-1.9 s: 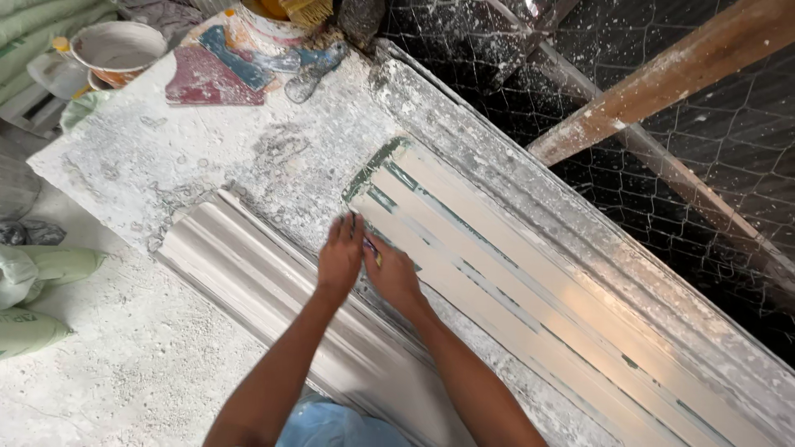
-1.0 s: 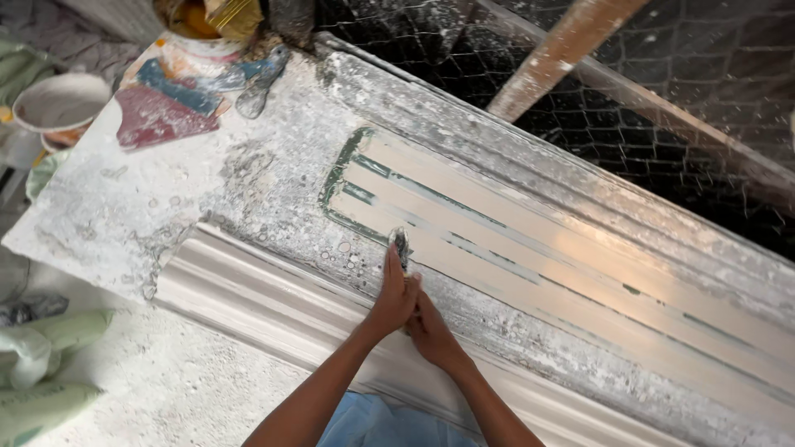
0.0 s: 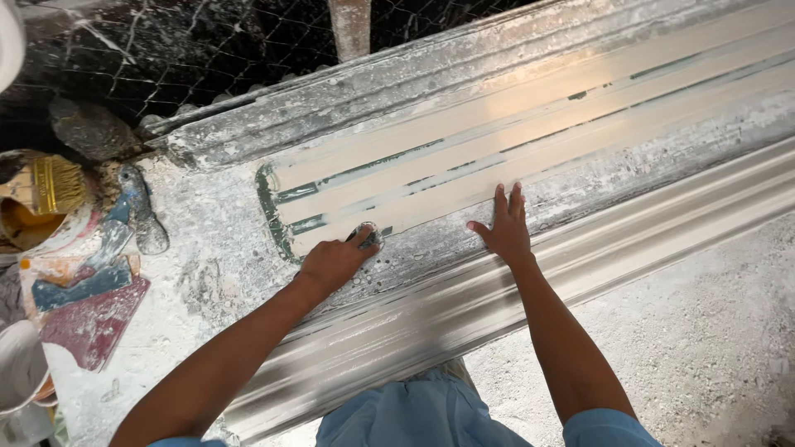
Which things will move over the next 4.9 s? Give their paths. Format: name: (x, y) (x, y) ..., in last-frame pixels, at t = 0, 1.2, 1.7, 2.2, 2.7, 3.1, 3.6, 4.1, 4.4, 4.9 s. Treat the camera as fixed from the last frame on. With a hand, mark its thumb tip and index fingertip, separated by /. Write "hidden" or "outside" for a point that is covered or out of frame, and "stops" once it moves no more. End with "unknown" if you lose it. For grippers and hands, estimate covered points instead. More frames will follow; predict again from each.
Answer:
small dark-handled scraper knife: (356, 241) (377, 233) (384, 232) (372, 240) (386, 232) (395, 228) (399, 226) (430, 218) (410, 225) (461, 204)
left hand: (336, 265)/(364, 253) (367, 258)/(387, 247) (385, 250)/(407, 240) (381, 254)/(401, 243) (391, 247)/(411, 236) (406, 241)/(425, 232) (393, 238)/(425, 227) (419, 235)/(445, 225) (421, 234)/(447, 224) (450, 224)/(470, 216)
right hand: (463, 222)/(501, 178) (464, 223)/(501, 180) (463, 221)/(500, 177) (463, 222)/(499, 179) (463, 222)/(499, 179) (461, 225)/(495, 181) (521, 209)/(539, 165) (525, 210)/(540, 165) stops

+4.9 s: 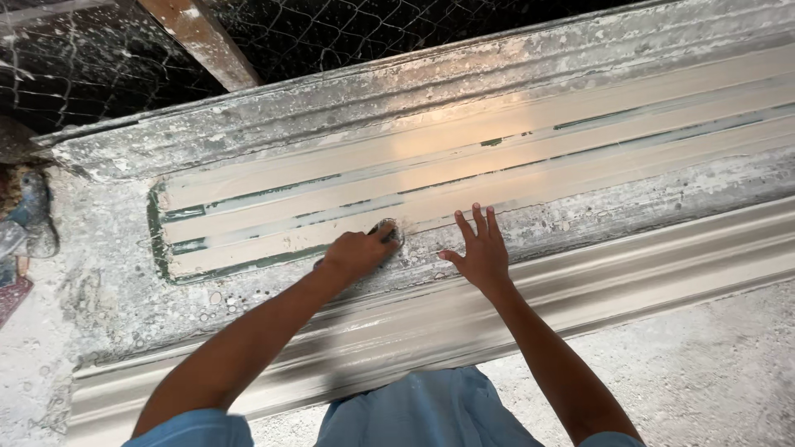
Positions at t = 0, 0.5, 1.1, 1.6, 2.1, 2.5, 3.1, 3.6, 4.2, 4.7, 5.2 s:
small dark-handled scraper knife: (371, 237) (370, 237) (352, 245) (392, 232) (425, 225) (440, 224) (446, 215) (422, 231) (432, 226) (478, 210) (503, 204)
left hand: (356, 256)/(380, 250) (365, 253)/(390, 248) (360, 260)/(388, 250) (398, 250)/(415, 242) (415, 246)/(434, 238) (441, 241)/(450, 236) (445, 234)/(460, 231) (415, 244)/(445, 236) (436, 238)/(465, 232) (472, 227)/(495, 222) (500, 222)/(511, 220)
right hand: (437, 254)/(457, 211) (437, 256)/(457, 212) (436, 254)/(456, 210) (439, 254)/(459, 210) (468, 251)/(497, 199) (468, 251)/(498, 199) (475, 255)/(498, 204) (542, 235)/(565, 187) (544, 234)/(569, 185) stops

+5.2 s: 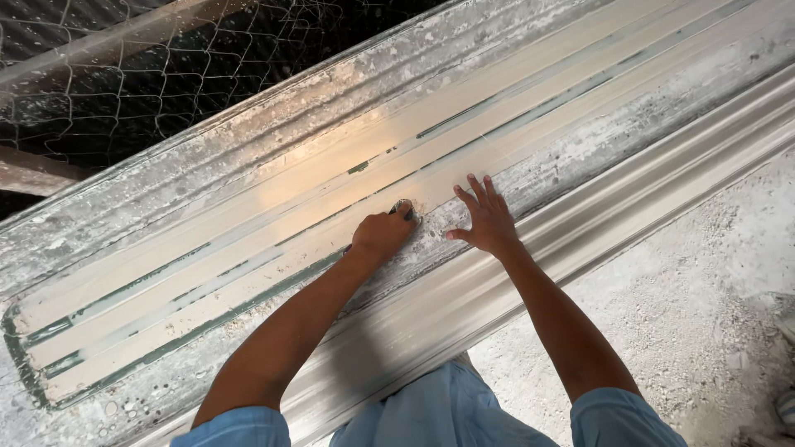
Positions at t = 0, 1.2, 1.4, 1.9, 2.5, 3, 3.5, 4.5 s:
small dark-handled scraper knife: (393, 217) (376, 233) (419, 204) (411, 218) (332, 275) (445, 215) (414, 212) (456, 190)
left hand: (393, 237)/(405, 230) (376, 248)/(401, 239) (418, 224)/(433, 216) (413, 233)/(435, 223) (340, 282)/(340, 276) (444, 226)/(441, 211) (414, 232)/(438, 209) (453, 208)/(474, 191)
right hand: (444, 239)/(456, 185) (442, 238)/(460, 176) (442, 237)/(467, 173) (491, 213)/(507, 156) (497, 208)/(506, 152) (498, 207)/(509, 151) (494, 210)/(501, 160) (529, 188)/(534, 139)

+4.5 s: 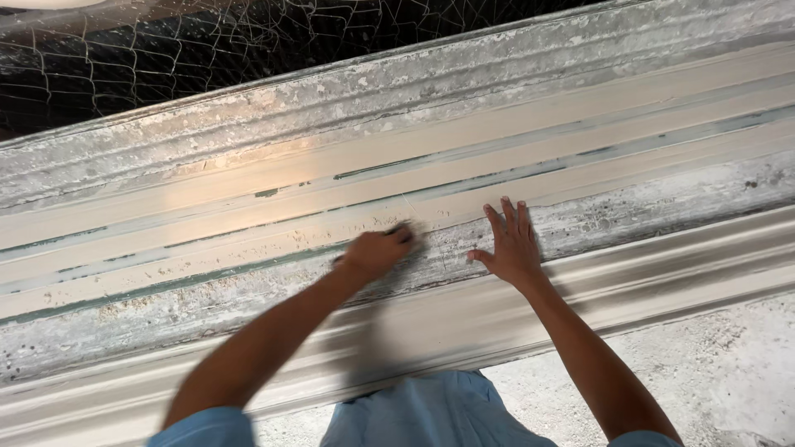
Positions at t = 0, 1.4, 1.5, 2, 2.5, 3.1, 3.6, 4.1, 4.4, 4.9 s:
small dark-handled scraper knife: (389, 236) (427, 225) (420, 226) (426, 229) (378, 252) (414, 235) (435, 217) (426, 231) (460, 233) (476, 229)
left hand: (380, 254)/(409, 242) (418, 244)/(439, 233) (415, 246)/(436, 235) (419, 245)/(438, 235) (375, 261)/(379, 254) (406, 256)/(429, 239) (424, 236)/(456, 229) (430, 240)/(456, 229) (450, 251)/(476, 237) (467, 241)/(473, 228)
right hand: (466, 256)/(488, 206) (468, 258)/(489, 208) (468, 258)/(490, 209) (467, 256)/(494, 205) (467, 256)/(493, 204) (466, 250)/(499, 199) (527, 235)/(555, 194) (544, 229)/(565, 184) (547, 229)/(568, 184) (549, 228)/(572, 183)

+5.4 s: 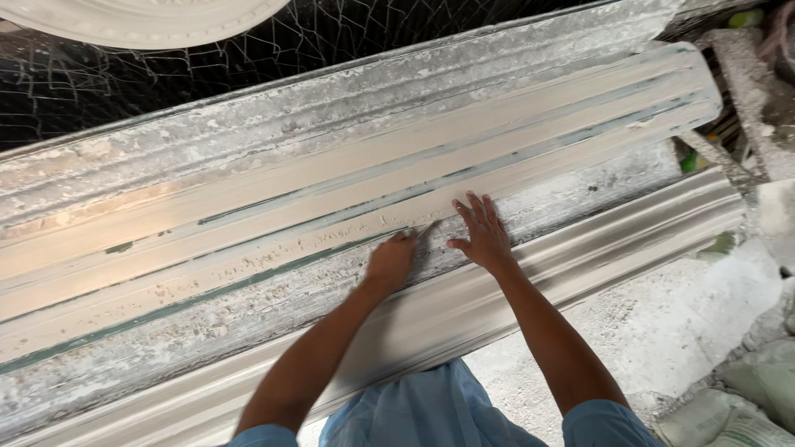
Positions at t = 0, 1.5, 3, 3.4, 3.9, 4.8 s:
small dark-handled scraper knife: (416, 235) (409, 244) (434, 213) (386, 230) (376, 236) (445, 225)
left hand: (410, 248)/(412, 237) (391, 262)/(410, 248) (422, 237)/(437, 225) (384, 249)/(405, 239) (378, 249)/(402, 237) (442, 235)/(442, 223)
right hand: (443, 245)/(454, 199) (464, 242)/(490, 192) (462, 241)/(489, 190) (459, 240)/(486, 190) (461, 241)/(482, 195) (520, 210)/(535, 169)

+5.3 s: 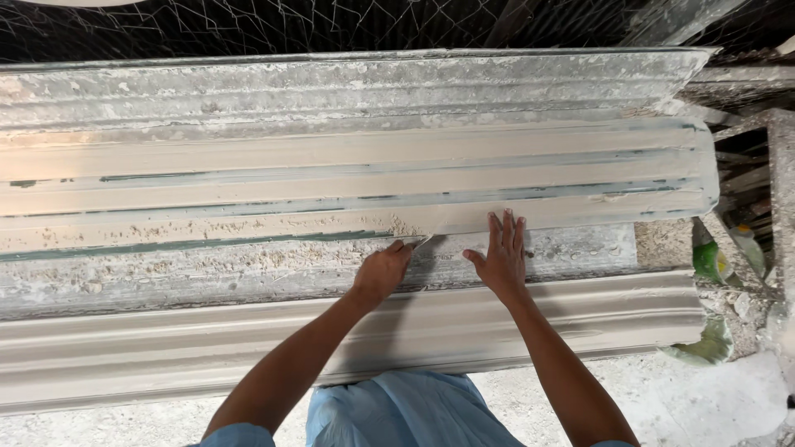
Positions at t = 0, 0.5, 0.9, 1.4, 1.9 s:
small dark-handled scraper knife: (414, 245) (431, 242) (335, 243) (367, 242) (379, 239)
left hand: (401, 257)/(404, 247) (423, 256)/(426, 244) (322, 259)/(355, 249) (344, 256)/(378, 249) (364, 254)/(396, 247)
right hand: (463, 251)/(492, 213) (467, 252)/(493, 214) (504, 246)/(535, 213) stops

